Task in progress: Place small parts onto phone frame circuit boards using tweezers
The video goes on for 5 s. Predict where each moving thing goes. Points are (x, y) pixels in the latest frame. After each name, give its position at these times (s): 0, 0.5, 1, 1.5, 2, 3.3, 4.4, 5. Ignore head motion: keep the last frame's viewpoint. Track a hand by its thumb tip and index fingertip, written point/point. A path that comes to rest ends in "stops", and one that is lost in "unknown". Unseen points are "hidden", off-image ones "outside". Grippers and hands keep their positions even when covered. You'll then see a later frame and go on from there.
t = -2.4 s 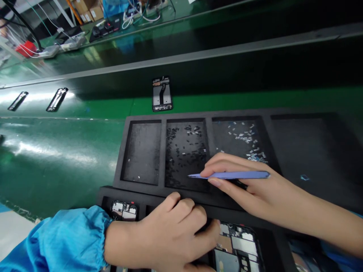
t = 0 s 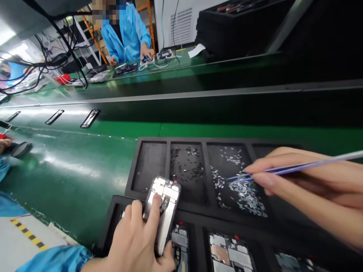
purple tweezers: (295, 167) (188, 158) (191, 159) (190, 157) (188, 158) (168, 165) (180, 165) (207, 179)
phone frame with circuit board: (161, 215) (164, 201) (167, 197) (165, 195) (163, 196) (155, 212) (157, 213) (161, 212)
left hand: (158, 242)/(158, 199) (155, 213)/(164, 202) (160, 217)/(169, 211) (159, 212)/(168, 211) (166, 220)/(168, 205) (165, 235)/(167, 205) (165, 235)/(167, 205) (167, 230)/(172, 203)
right hand: (240, 176)/(233, 179) (179, 161)/(180, 166) (182, 163)/(181, 167) (181, 162)/(182, 169) (178, 166)/(181, 169) (157, 167)/(169, 178) (164, 165)/(169, 169) (183, 175)/(188, 186)

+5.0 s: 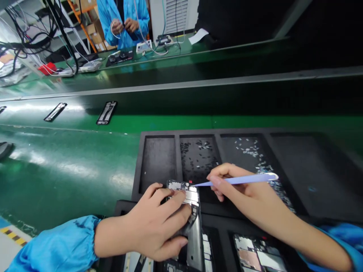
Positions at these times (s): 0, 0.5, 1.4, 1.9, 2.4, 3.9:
purple tweezers: (237, 180) (303, 149) (259, 176) (251, 169) (258, 170) (211, 172)
phone frame with circuit board: (184, 225) (186, 226) (186, 219) (187, 217) (184, 213) (182, 216)
left hand: (189, 243)/(190, 208) (188, 250)/(190, 207) (181, 254)/(192, 209) (181, 252)/(193, 209) (170, 207)/(174, 195) (171, 202)/(174, 187)
right hand: (206, 176)/(209, 187) (264, 147)/(253, 150) (234, 176)/(230, 180) (230, 168)/(225, 173) (234, 168)/(231, 177) (193, 171)/(189, 182)

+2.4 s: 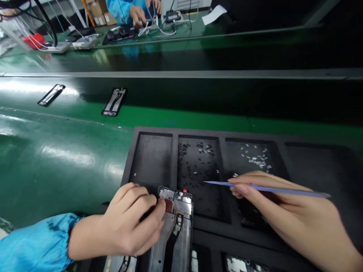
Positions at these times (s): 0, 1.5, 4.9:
purple tweezers: (268, 189) (209, 187) (241, 143)
phone frame with circuit board: (172, 234) (171, 235) (239, 99)
phone frame with circuit board: (114, 101) (114, 101) (158, 84)
left hand: (156, 219)/(163, 206) (159, 213)/(164, 195) (174, 82)/(135, 73)
right hand: (237, 182)/(232, 192) (188, 182)/(182, 193) (245, 131)/(236, 128)

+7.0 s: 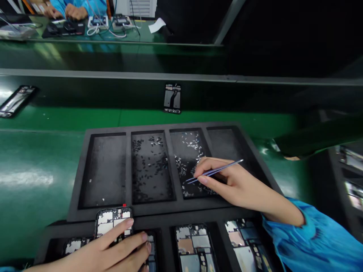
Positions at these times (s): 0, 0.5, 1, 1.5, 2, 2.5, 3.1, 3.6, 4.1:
purple tweezers: (214, 171) (203, 160) (158, 169) (107, 178) (117, 204) (137, 173) (147, 193) (150, 184) (160, 170)
phone frame with circuit board: (113, 246) (116, 250) (118, 254) (121, 248) (119, 252) (117, 253) (112, 258) (112, 258) (110, 256)
right hand: (197, 177)/(197, 180) (186, 171)/(189, 175) unknown

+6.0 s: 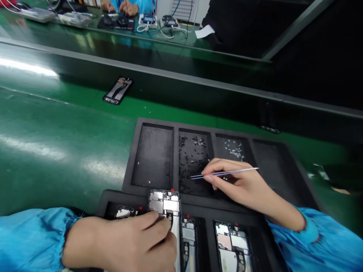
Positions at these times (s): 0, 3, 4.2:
purple tweezers: (225, 173) (197, 165) (181, 162)
phone frame with circuit board: (164, 230) hidden (156, 245)
right hand: (203, 174)/(203, 179) (180, 165)/(173, 162) (166, 159)/(168, 169)

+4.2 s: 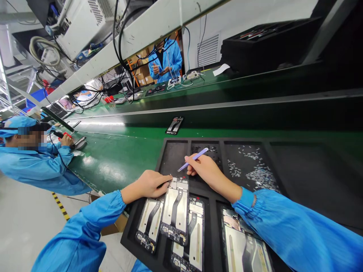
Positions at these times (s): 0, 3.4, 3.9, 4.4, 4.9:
purple tweezers: (193, 159) hidden hidden hidden (302, 191)
phone frame with circuit board: (175, 125) hidden hidden (206, 227) (216, 230)

